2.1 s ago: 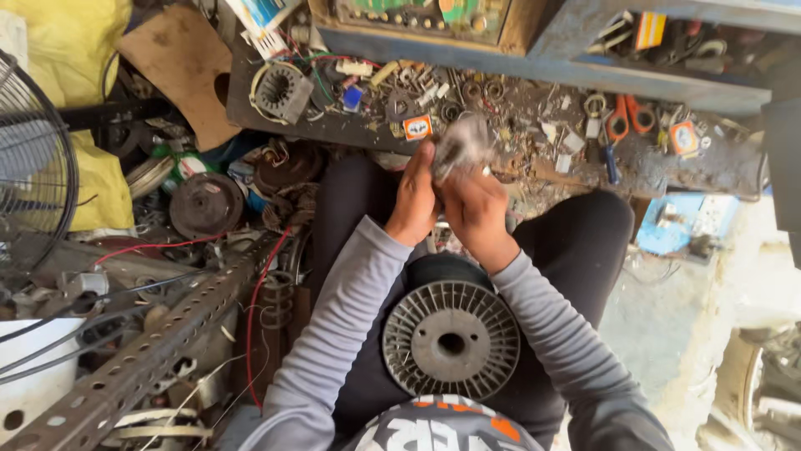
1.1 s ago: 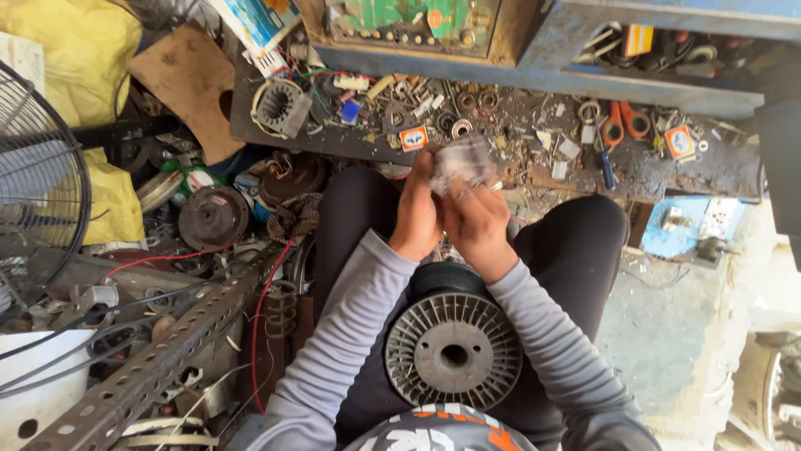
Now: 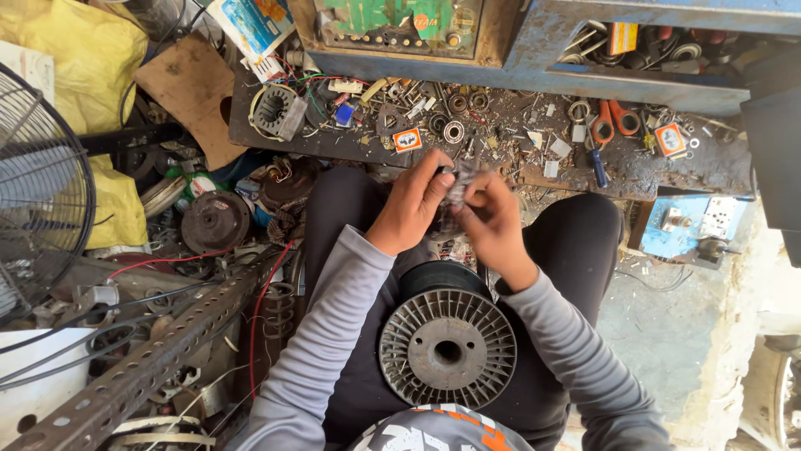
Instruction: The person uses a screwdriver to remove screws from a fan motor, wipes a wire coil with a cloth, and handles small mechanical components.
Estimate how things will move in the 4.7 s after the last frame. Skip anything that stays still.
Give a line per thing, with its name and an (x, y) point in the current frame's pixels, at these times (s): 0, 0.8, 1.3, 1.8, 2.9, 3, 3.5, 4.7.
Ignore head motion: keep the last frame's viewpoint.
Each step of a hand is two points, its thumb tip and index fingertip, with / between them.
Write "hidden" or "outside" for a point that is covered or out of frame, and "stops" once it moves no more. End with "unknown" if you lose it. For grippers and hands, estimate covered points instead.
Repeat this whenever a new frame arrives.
checkered cloth rag: (461, 190) (465, 188) (462, 184) (438, 175) (457, 164) (449, 166) (454, 171) (459, 182)
open steel ball bearing: (446, 174) (456, 179) (440, 189) hidden (435, 191) (436, 187) (436, 181) (434, 195)
left hand: (449, 174)/(444, 172) (458, 184)/(453, 169) (433, 159)/(439, 161) (395, 152)/(441, 135) (421, 157)/(453, 152) (423, 156)/(453, 154) (417, 153)/(448, 155) (415, 151)/(455, 148)
right hand: (456, 208)/(462, 194) (463, 201)/(468, 184) (444, 211)/(446, 197) (432, 217)/(418, 188) (443, 195)/(443, 178) (442, 192)/(442, 173) (437, 198)/(433, 189) (440, 213)/(441, 194)

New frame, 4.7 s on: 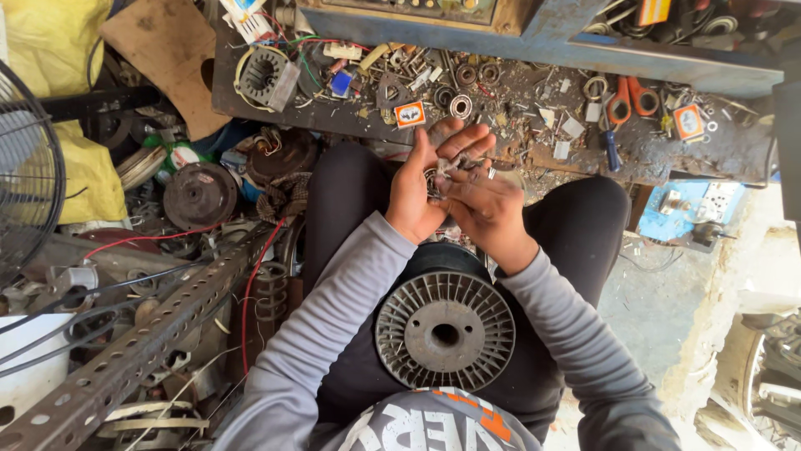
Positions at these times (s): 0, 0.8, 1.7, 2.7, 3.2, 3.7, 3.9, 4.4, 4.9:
checkered cloth rag: (461, 169) (454, 143) (497, 193) (499, 176) (492, 164) (494, 197) (461, 154) (462, 135) (474, 158)
open steel ball bearing: (436, 183) hidden hidden (497, 141) stops
left hand: (415, 135)/(457, 132) (421, 145)/(450, 116) (485, 143)/(479, 98) (468, 195)/(447, 182) (480, 205)/(471, 196) (486, 259)/(489, 255) (409, 130)/(406, 124) (405, 137)/(402, 131) (439, 146)/(442, 132)
right hand: (440, 201)/(441, 181) (445, 180)/(441, 153) (537, 166)/(535, 176) (544, 180)/(548, 161) (484, 219)/(474, 208) (480, 214)/(476, 208) (464, 148)/(474, 150) (465, 145)/(468, 152) (467, 172)/(484, 153)

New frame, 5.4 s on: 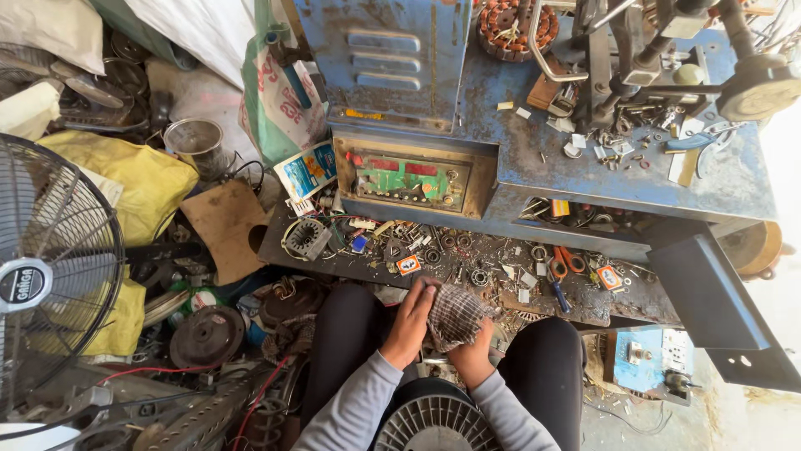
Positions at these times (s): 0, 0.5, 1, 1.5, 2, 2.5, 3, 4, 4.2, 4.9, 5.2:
checkered cloth rag: (456, 316) (455, 318) (466, 340) (456, 334) (491, 337) (450, 327) (452, 325) (447, 321) (438, 322) (446, 333) (451, 328)
shiny shielded ball bearing: hidden hidden (440, 312) (435, 310) (430, 308) hidden hidden hidden hidden (425, 320) (428, 324)
left hand: (431, 290)/(442, 288) (425, 293)/(435, 291) (428, 306)/(440, 307) (422, 305)/(437, 309) (417, 303)/(433, 303) (423, 309)/(440, 315) (427, 310)/(443, 309) (422, 320)/(430, 314) (413, 316)/(423, 300) (415, 314)/(430, 317) (416, 316)/(430, 317)
right hand: (438, 321)/(442, 305) (436, 323)/(439, 306) (452, 336)/(456, 315) (437, 339)/(445, 319) (468, 342)/(469, 332) (444, 342)/(438, 325) (446, 335)/(445, 319) (442, 335)/(450, 322) (437, 338)/(437, 326) (435, 340)/(439, 326) (437, 335)/(442, 318)

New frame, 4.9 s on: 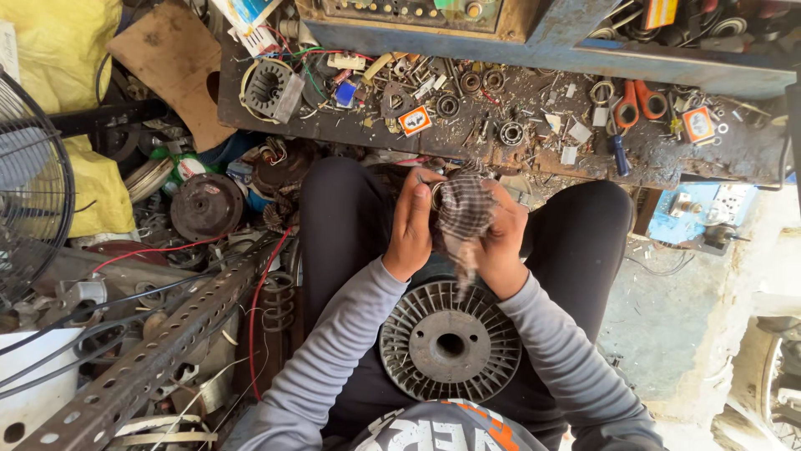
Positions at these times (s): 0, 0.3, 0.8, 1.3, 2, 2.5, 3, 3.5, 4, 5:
checkered cloth rag: (464, 210) (470, 204) (459, 216) (461, 225) (474, 217) (525, 199) (492, 227) (473, 192) (461, 184) (475, 170)
shiny shielded ball bearing: (437, 194) (441, 197) (435, 189) (434, 189) (431, 195) (420, 187) (427, 194) hidden hidden hidden
left hand: (423, 187)/(444, 185) (424, 187)/(444, 183) (418, 184)/(439, 177) (418, 188)/(438, 177) (414, 193)/(433, 184) (396, 186)/(421, 168) (420, 199)/(430, 183) (426, 188)/(415, 151) (432, 177)/(423, 146) (414, 169)/(421, 165)
right hand: (449, 219)/(455, 201) (451, 212)/(459, 191) (438, 226)/(445, 208) (435, 231)/(441, 209) (447, 216)/(458, 187) (538, 187)/(509, 167) (461, 227)/(456, 189) (433, 193)/(432, 165) (440, 205)/(438, 181) (460, 172)/(453, 158)

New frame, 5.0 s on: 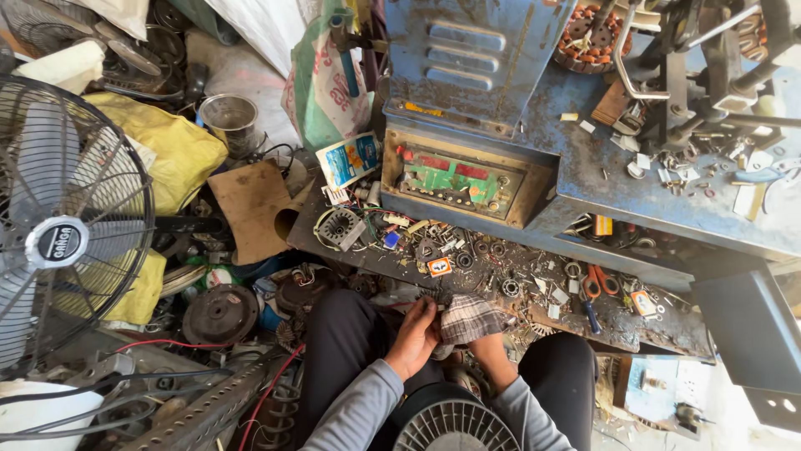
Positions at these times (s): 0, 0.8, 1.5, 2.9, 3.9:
checkered cloth rag: (473, 318) (450, 328) (461, 331) (450, 327) (500, 314)
left hand: (430, 305)/(435, 302) (426, 313)/(429, 311) (433, 313)/(431, 319) (429, 311)/(428, 320) (426, 308)/(443, 310)
right hand: (460, 318)/(455, 306) (442, 332)/(447, 315) (452, 325)/(463, 311) (441, 336)/(445, 317) (506, 330)/(511, 324)

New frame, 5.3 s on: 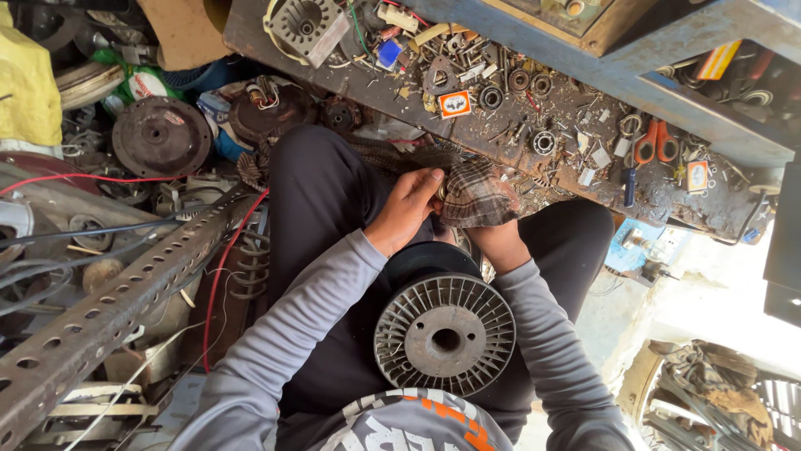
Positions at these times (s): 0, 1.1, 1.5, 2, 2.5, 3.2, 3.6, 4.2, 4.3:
checkered cloth rag: (478, 194) (472, 192) (466, 195) (474, 197) (498, 184) (459, 187) (469, 186) (460, 189) (453, 194)
shiny shielded ball bearing: (441, 192) (439, 178) (443, 173) (439, 170) (429, 162) (440, 177) hidden hidden hidden
left hand: (434, 174)/(447, 176) (426, 166)/(438, 176) (432, 165)/(446, 166) (426, 165)/(442, 158) (411, 160)/(428, 152) (432, 172)/(437, 176) (446, 183)/(444, 177) (435, 188)/(431, 174) (443, 193)/(437, 177)
right hand: (445, 203)/(454, 182) (449, 196)/(455, 180) (463, 190)/(458, 176) (494, 185)/(463, 172) (549, 184)/(501, 160) (439, 196)/(444, 175) (469, 187)/(473, 166) (474, 174)/(470, 166) (470, 175)/(466, 170)

